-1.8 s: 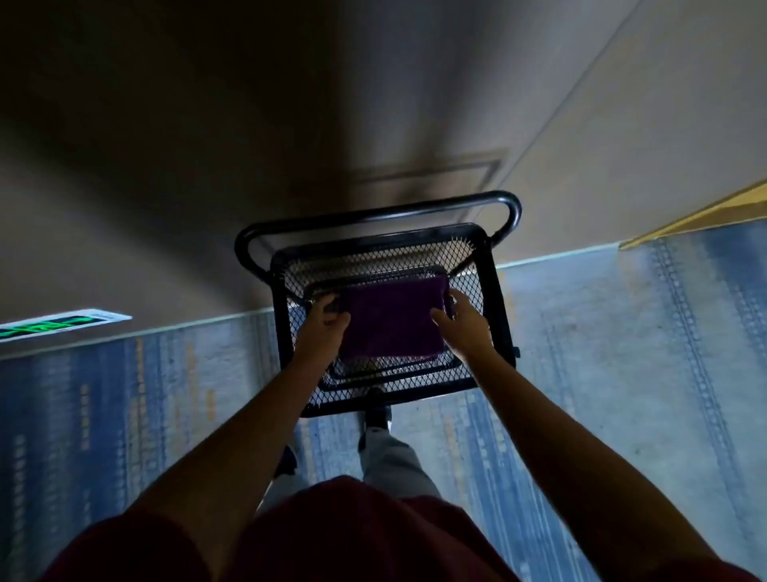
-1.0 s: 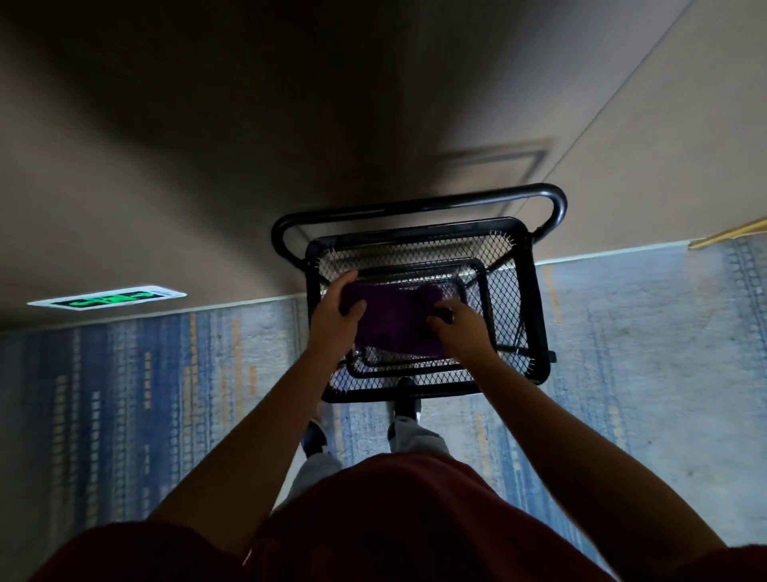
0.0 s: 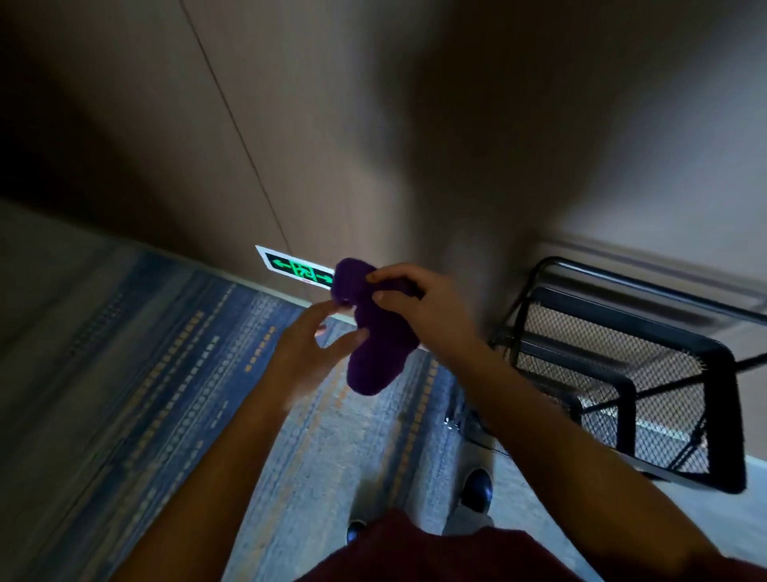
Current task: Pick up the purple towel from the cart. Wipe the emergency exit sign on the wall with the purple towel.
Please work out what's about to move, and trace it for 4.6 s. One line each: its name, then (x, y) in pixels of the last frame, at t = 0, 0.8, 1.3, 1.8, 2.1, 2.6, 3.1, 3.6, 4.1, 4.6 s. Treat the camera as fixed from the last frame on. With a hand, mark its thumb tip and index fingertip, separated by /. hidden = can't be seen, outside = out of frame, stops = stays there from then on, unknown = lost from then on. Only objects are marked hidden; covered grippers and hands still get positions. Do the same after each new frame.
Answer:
purple towel: (378, 326) (232, 236) (205, 211) (180, 228) (161, 245) (154, 299) (190, 265) (237, 292) (255, 305) (262, 299)
left hand: (365, 334)/(355, 305) (209, 233)/(209, 221) (187, 181)/(199, 174) (192, 198)/(202, 215) (170, 217)/(205, 245) (149, 285)/(182, 273) (189, 257)/(215, 256) (223, 286)/(242, 286) (244, 298)/(262, 296) (243, 283)/(259, 279)
right hand: (375, 298)/(372, 278) (259, 215)/(251, 186) (242, 189)/(254, 177) (201, 212)/(205, 191) (167, 236)/(186, 218) (177, 312)/(210, 324) (193, 264)/(220, 280) (236, 296)/(247, 295) (265, 308)/(269, 304) (261, 297)/(271, 297)

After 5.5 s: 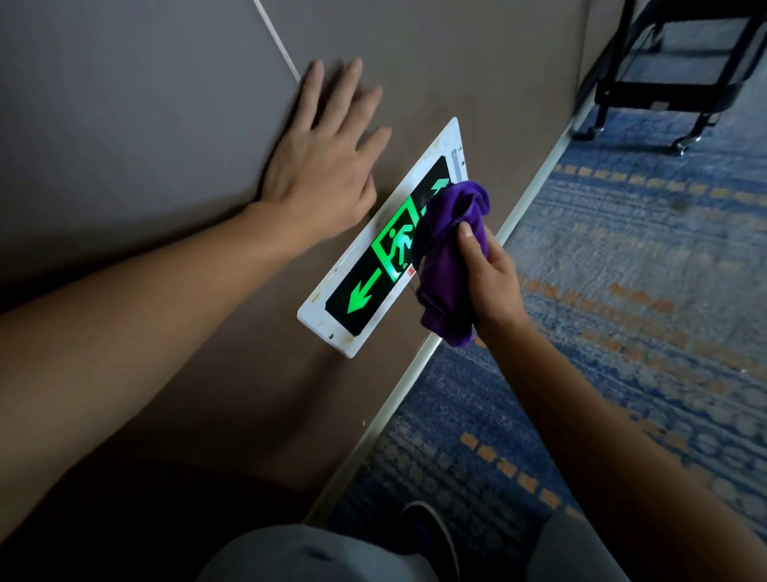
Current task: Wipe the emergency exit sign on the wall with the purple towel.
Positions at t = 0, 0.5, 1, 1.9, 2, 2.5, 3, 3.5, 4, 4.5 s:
purple towel: (448, 258) (445, 236) (439, 217) (401, 220) (379, 248) (426, 183) (374, 253) (415, 189) (338, 302) (378, 249)
left hand: (370, 175)/(376, 124) (374, 191)/(371, 157) (367, 158)/(377, 142) (369, 136)/(380, 95) (367, 144)/(377, 96) (368, 143)/(380, 96) (366, 146)/(381, 104) (369, 149)/(386, 107) (370, 151)/(386, 110) (355, 171)/(381, 130)
right hand: (461, 227)/(450, 216) (454, 209)/(444, 199) (458, 191)/(448, 181) (382, 236)/(391, 219) (359, 266)/(362, 249) (407, 192)/(420, 177) (352, 271)/(355, 251) (397, 207)/(411, 188) (314, 330)/(311, 314) (362, 274)/(361, 263)

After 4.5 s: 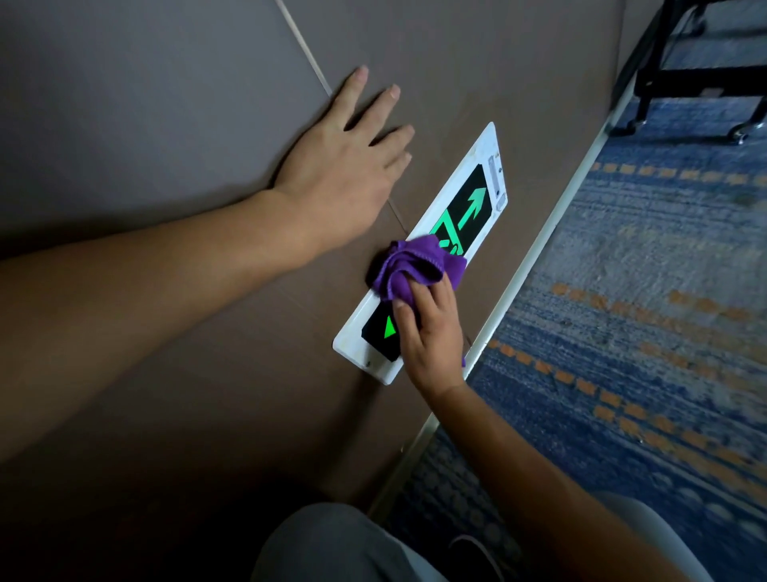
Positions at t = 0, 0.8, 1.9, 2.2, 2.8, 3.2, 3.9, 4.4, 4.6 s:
purple towel: (416, 269) (370, 342) (366, 348) (362, 365) (362, 376) (393, 392) (437, 326) (395, 387) (435, 325)
left hand: (392, 189)/(417, 142) (395, 180)/(413, 133) (399, 185)/(414, 141) (394, 191)/(411, 145) (388, 194)/(407, 148) (381, 191)/(397, 162) (413, 200)/(414, 173) stops
right hand: (400, 298)/(397, 284) (352, 377)/(350, 351) (347, 391)/(337, 355) (349, 411)/(340, 363) (341, 426)/(339, 379) (380, 434)/(378, 381) (416, 356)/(427, 314) (368, 418)/(379, 384) (412, 333)/(422, 314)

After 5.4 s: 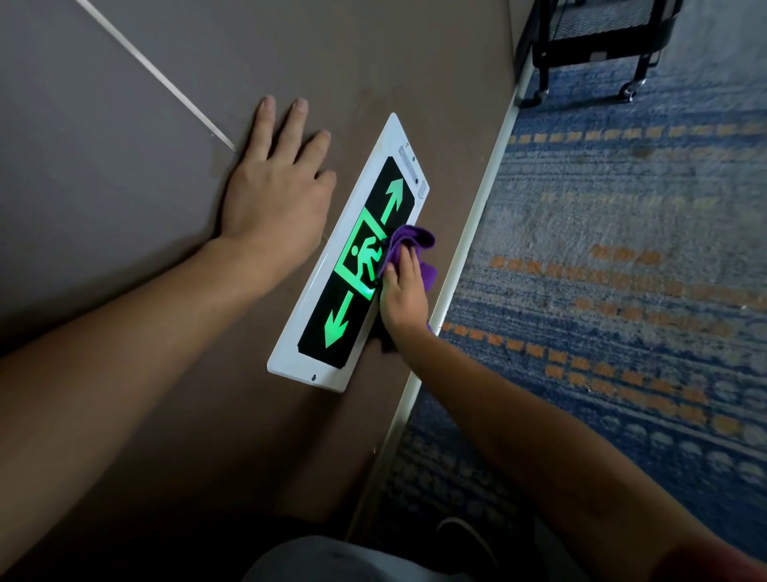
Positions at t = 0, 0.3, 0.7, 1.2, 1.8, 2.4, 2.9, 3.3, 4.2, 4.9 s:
purple towel: (409, 248) (384, 312) (417, 225) (413, 234) (412, 244) (428, 192) (437, 164) (413, 125) (405, 144) (414, 138)
left hand: (320, 190)/(318, 168) (333, 187)/(338, 155) (335, 188)/(342, 153) (343, 171)/(348, 143) (359, 164)/(357, 131) (362, 165)/(353, 132) (359, 159)/(361, 128) (344, 127)/(350, 80) (338, 123)/(341, 88) (337, 136)/(337, 101)
right hand: (390, 264)/(399, 241) (361, 330)/(364, 307) (400, 241)/(403, 217) (398, 248)/(401, 225) (391, 258)/(390, 239) (411, 206)/(416, 186) (426, 176)/(429, 160) (392, 142)/(403, 114) (379, 163)/(386, 143) (388, 153)/(405, 136)

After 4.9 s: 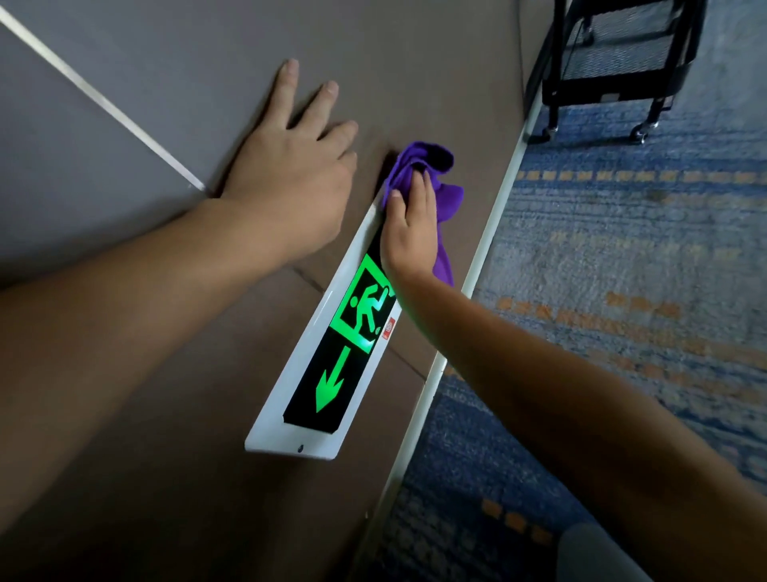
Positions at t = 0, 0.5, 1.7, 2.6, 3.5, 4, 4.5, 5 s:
purple towel: (424, 180) (375, 314) (404, 237) (332, 412) (422, 189) (367, 314) (376, 294) (333, 404)
left hand: (340, 182)/(342, 142) (338, 223)/(348, 173) (333, 225)/(346, 183) (330, 235)/(343, 190) (336, 218)/(346, 187) (330, 213)/(333, 194) (329, 213)/(332, 199) (330, 222)/(335, 206)
right hand: (396, 196)/(414, 176) (339, 332)/(340, 322) (381, 249)/(398, 229) (292, 442)/(290, 429) (402, 198)/(415, 177) (334, 338)/(332, 322) (350, 314)/(350, 299) (309, 434)/(320, 402)

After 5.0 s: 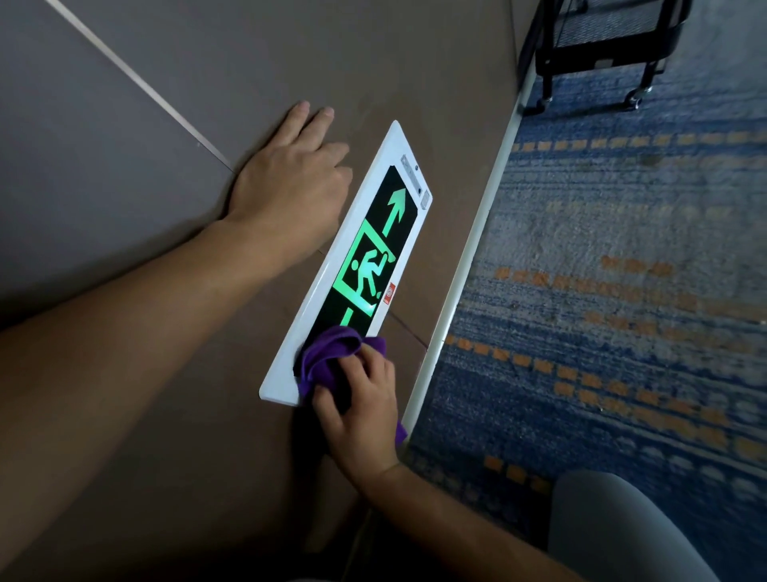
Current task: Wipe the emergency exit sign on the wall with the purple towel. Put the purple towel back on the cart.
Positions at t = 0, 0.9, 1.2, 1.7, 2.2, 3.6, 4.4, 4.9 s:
purple towel: (339, 360) (509, 293) (625, 263) hidden hidden hidden hidden outside
left hand: (328, 182)/(333, 170) (492, 296)/(492, 294) (655, 285)/(634, 259) unknown
right hand: (318, 387)/(327, 359) (493, 316)/(493, 290) (606, 301)/(596, 259) unknown

